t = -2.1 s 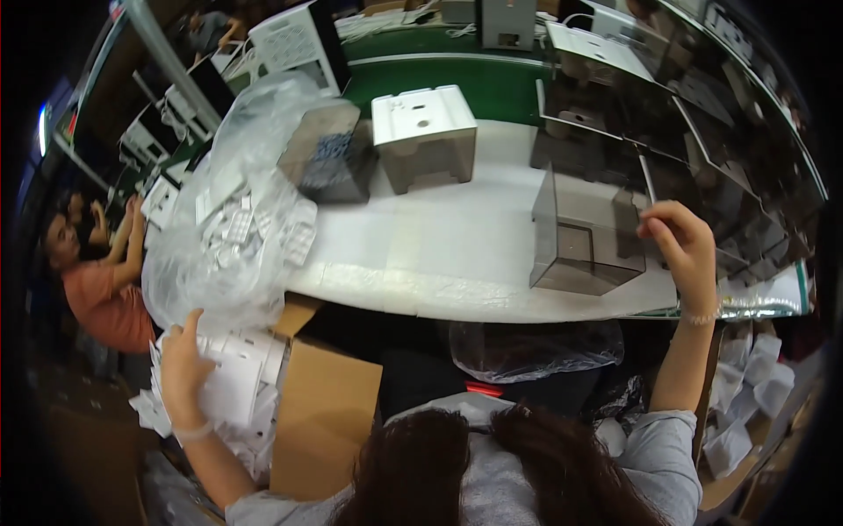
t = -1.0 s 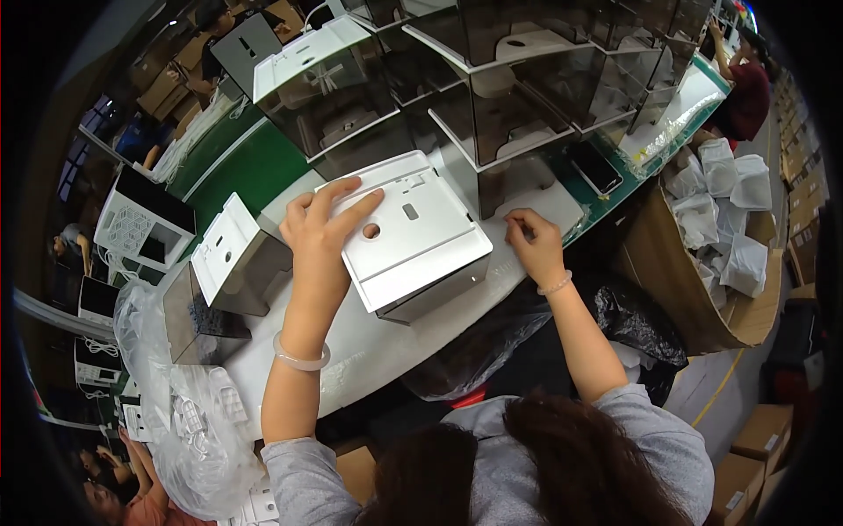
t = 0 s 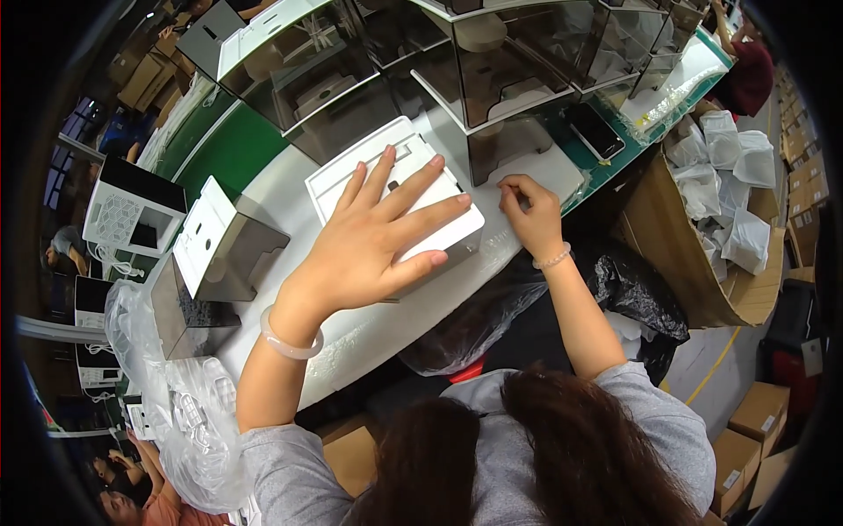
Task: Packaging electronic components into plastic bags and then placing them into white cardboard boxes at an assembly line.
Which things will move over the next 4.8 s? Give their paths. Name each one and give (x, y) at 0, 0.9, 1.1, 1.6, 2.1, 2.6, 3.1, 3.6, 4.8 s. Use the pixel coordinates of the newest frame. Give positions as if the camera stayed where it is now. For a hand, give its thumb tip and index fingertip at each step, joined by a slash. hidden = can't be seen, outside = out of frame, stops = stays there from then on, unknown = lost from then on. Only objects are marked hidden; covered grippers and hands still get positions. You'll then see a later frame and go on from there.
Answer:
smoky transparent plastic tank: (428, 267) (428, 267) (428, 267) (378, 231) (424, 264) (386, 229) (355, 215) stops
white plastic tank lid: (393, 195) (384, 207) (383, 215) (301, 257) (379, 214) (361, 178) (327, 174) stops
smoky tank with white lid: (227, 243) (227, 243) (227, 243) (227, 243) (227, 243) (227, 243) (227, 243) (260, 236) (193, 219)
left hand: (439, 257)/(454, 204) (453, 207)/(469, 167) (451, 212)/(465, 172) (351, 296)/(352, 245) (340, 176)/(347, 154) (326, 159)/(343, 136) (339, 169)/(345, 148) (415, 289)/(430, 287) (512, 336)/(521, 305)
right hand: (506, 189)/(503, 186) (507, 174)/(504, 171) (505, 176)/(504, 173) (516, 188)/(513, 184) (517, 192)/(515, 189) (523, 178)/(521, 176) (511, 208)/(507, 201) (348, 213)/(331, 156) (241, 193)/(231, 147)

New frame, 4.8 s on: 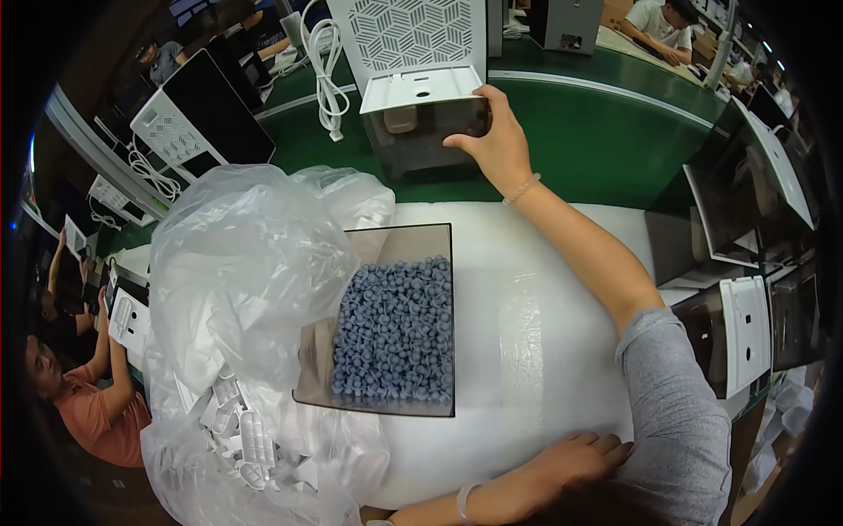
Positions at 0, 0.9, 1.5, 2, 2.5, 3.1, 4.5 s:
smoky tank with white lid: (424, 121) (453, 83) stops
smoky transparent plastic tank: hidden hidden hidden (736, 401) (720, 418) (758, 431) (587, 261)
white plastic wrapping bag: hidden hidden hidden (740, 401) (724, 417) (761, 430) (593, 252)
left hand: (601, 472)/(621, 449) (568, 483)/(582, 471) (435, 295)/(441, 287) (384, 370)/(411, 309) (348, 391)/(374, 336) (556, 315)/(512, 222) (550, 168)/(538, 176)
right hand: (448, 140)/(481, 90) (403, 150)/(414, 156) (483, 406)/(524, 404) (724, 392)/(729, 389) (714, 398)/(726, 402) (774, 447)/(782, 437) (667, 234)/(673, 216)

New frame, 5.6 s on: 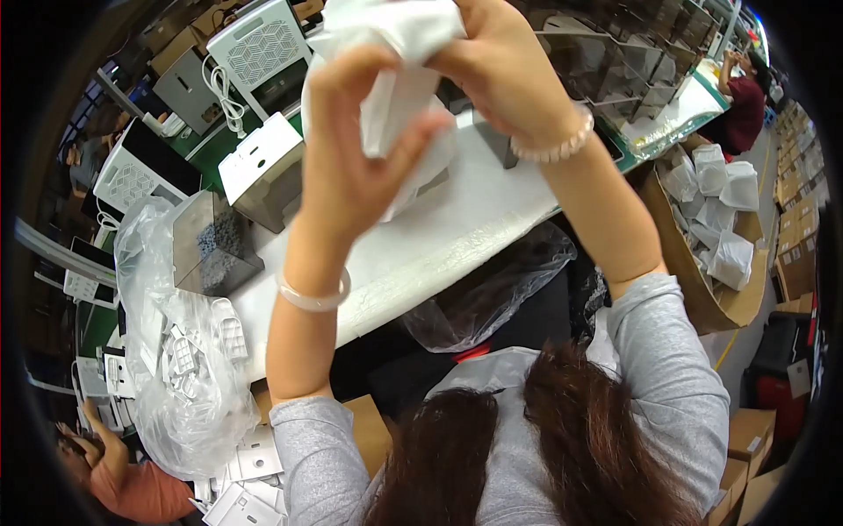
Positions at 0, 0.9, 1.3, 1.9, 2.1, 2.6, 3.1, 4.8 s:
smoky transparent plastic tank: (421, 178) (421, 178) (421, 178) (384, 154) (452, 184) (460, 184) (437, 189) (437, 189)
white plastic wrapping bag: (393, 79) (570, 371) hidden hidden hidden hidden hidden hidden
left hand: (429, 116)/(372, 49) (378, 291)/(385, 280) (374, 307)/(384, 305) (386, 220)/(388, 195) (426, 267)/(438, 237) (246, 245)/(245, 244) (228, 242)/(231, 234) (342, 183)/(355, 174)
right hand: (403, 42)/outside (582, 361)/(584, 355) (556, 290)/(557, 288) (578, 283)/(552, 266) (551, 199)/(485, 185) (519, 221)/(529, 158) (542, 192)/(536, 139) (499, 206)/(492, 198)

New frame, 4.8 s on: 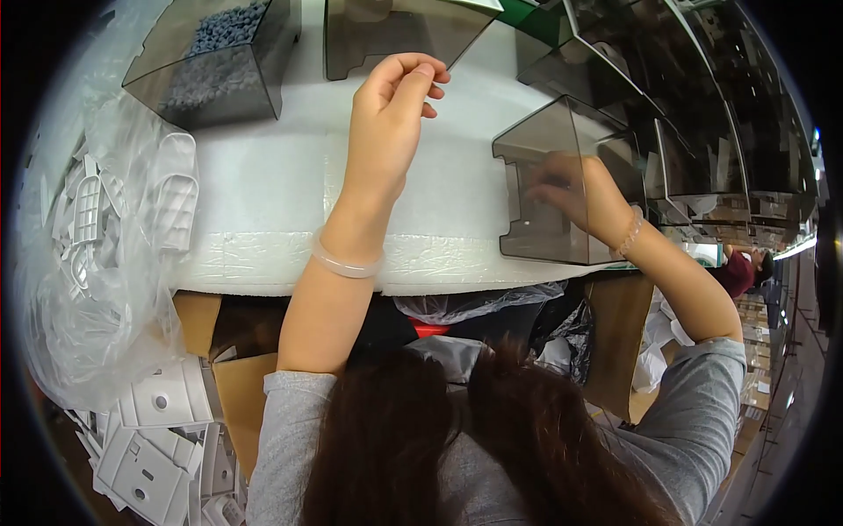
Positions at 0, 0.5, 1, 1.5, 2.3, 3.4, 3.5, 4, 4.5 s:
smoky transparent plastic tank: (395, 33) (395, 33) (395, 33) (395, 33) (395, 33) (395, 33) (395, 33) (305, 39) outside
smoky transparent plastic tank: (560, 184) (560, 184) (560, 184) (560, 184) (560, 184) (473, 141) (499, 163) (570, 202) (570, 202)
white plastic tank lid: (169, 394) (169, 394) (168, 337) (246, 298) (642, 195) (545, 118) (553, 116) (591, 149) (591, 149)
left hand: (424, 70)/(442, 71) (463, 102)/(456, 83) (164, 342)/(170, 317) (164, 326)/(170, 285) (388, 131)/(437, 138) (450, 40)/(445, 36) (444, 53)/(434, 36) (335, 45)/(268, 10) (291, 6)/outside
right hand: (537, 198)/(535, 186) (547, 157)/(554, 153) (623, 121)/(616, 117) (557, 176)/(553, 174) (524, 190)/(523, 185) (527, 178)/(525, 176) (530, 182)/(527, 180) (538, 202)/(535, 202) (546, 234)/(546, 234)

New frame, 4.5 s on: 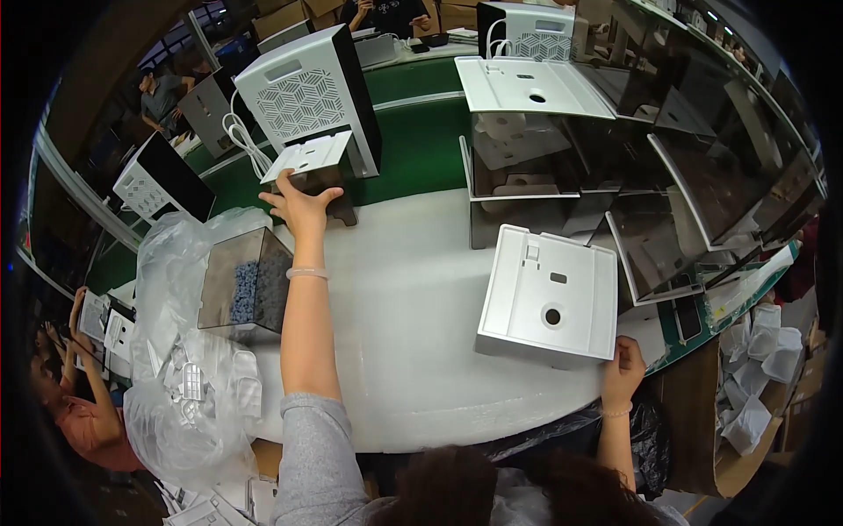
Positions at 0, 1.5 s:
left hand: (339, 191)/(288, 174) (286, 262)/(296, 229)
right hand: (614, 345)/(614, 344) (706, 359)/(709, 357)

